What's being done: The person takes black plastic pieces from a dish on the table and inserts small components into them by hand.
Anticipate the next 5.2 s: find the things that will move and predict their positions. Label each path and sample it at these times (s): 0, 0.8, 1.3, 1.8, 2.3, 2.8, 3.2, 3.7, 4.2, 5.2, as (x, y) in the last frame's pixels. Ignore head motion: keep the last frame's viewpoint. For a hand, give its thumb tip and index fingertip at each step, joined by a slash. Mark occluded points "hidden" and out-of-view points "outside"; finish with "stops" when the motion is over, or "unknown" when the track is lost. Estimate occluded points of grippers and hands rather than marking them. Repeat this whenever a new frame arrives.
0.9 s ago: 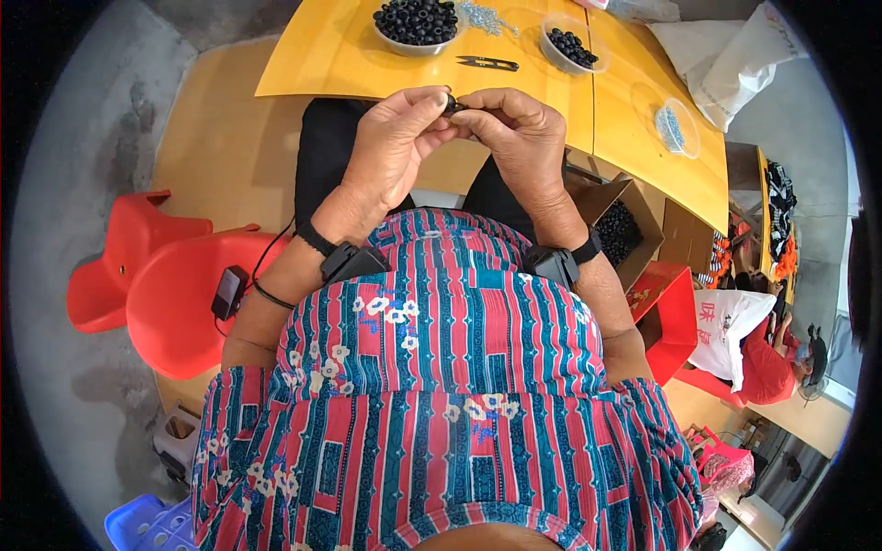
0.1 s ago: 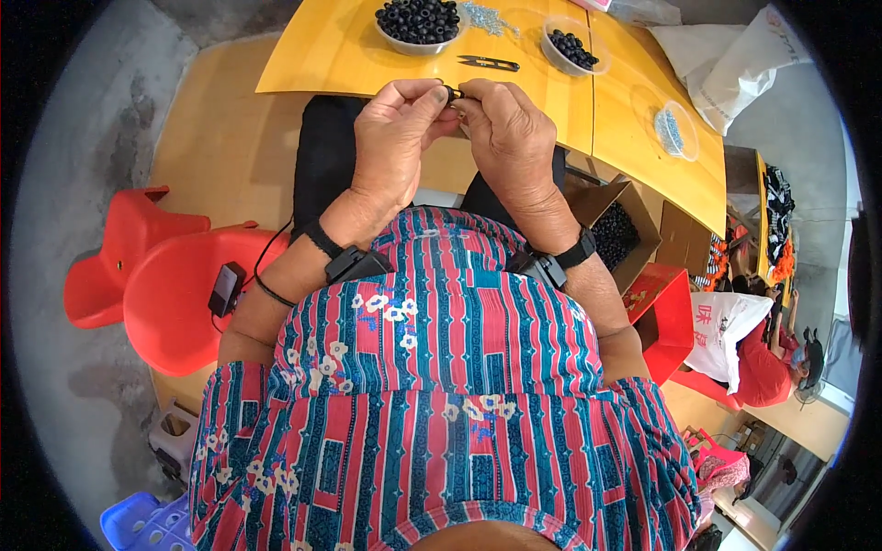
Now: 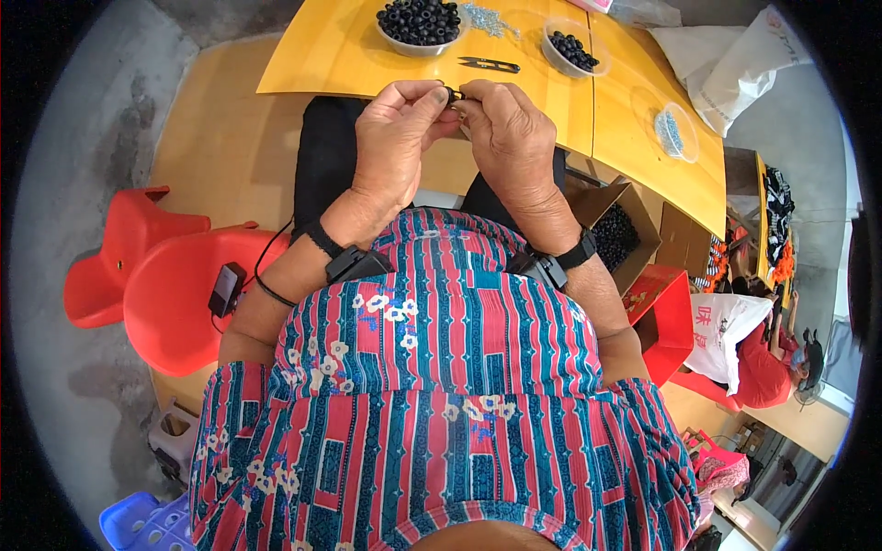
small round black plastic piece: (451, 95) (453, 103) (452, 104) (456, 103) (458, 104) (457, 110) (458, 127) (457, 124) (452, 119) (455, 115)
left hand: (437, 95)/(440, 90) (437, 98)/(446, 92) (438, 98)/(447, 94) (439, 98)/(450, 91) (441, 99)/(448, 90) (447, 107)/(448, 83) (454, 125)/(455, 93) (445, 117)/(462, 101) (442, 108)/(463, 99) (480, 135)/(467, 109)
right hand: (465, 106)/(472, 95) (467, 107)/(470, 104) (466, 112)/(474, 105) (465, 113)/(473, 111) (466, 112)/(469, 106) (468, 117)/(458, 101) (463, 136)/(445, 120) (462, 128)/(447, 119) (454, 130)/(450, 118) (460, 121)/(453, 112)

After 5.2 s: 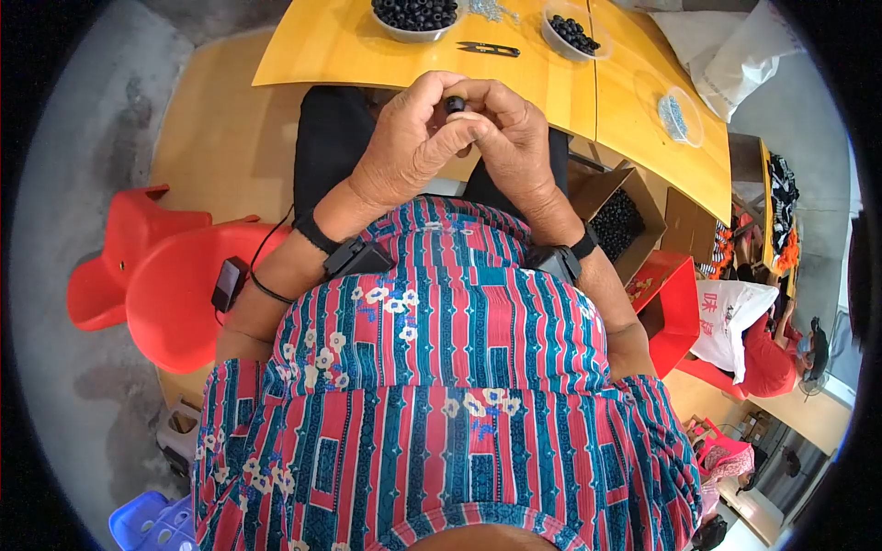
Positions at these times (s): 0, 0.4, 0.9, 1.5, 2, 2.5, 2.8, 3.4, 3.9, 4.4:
left hand: (482, 125)/(467, 98) (443, 100)/(464, 86) (440, 96)/(459, 79) (440, 92)/(451, 75) (441, 96)/(453, 78) (437, 94)/(446, 74) (439, 91)/(446, 73) (447, 103)/(464, 81) (483, 114)/(476, 94) (482, 111)/(475, 95)
right hand: (460, 111)/(453, 102) (467, 114)/(455, 96) (467, 113)/(469, 89) (468, 111)/(469, 86) (460, 118)/(465, 95) (463, 106)/(469, 102) (466, 104)/(472, 103) (465, 115)/(451, 102) stops

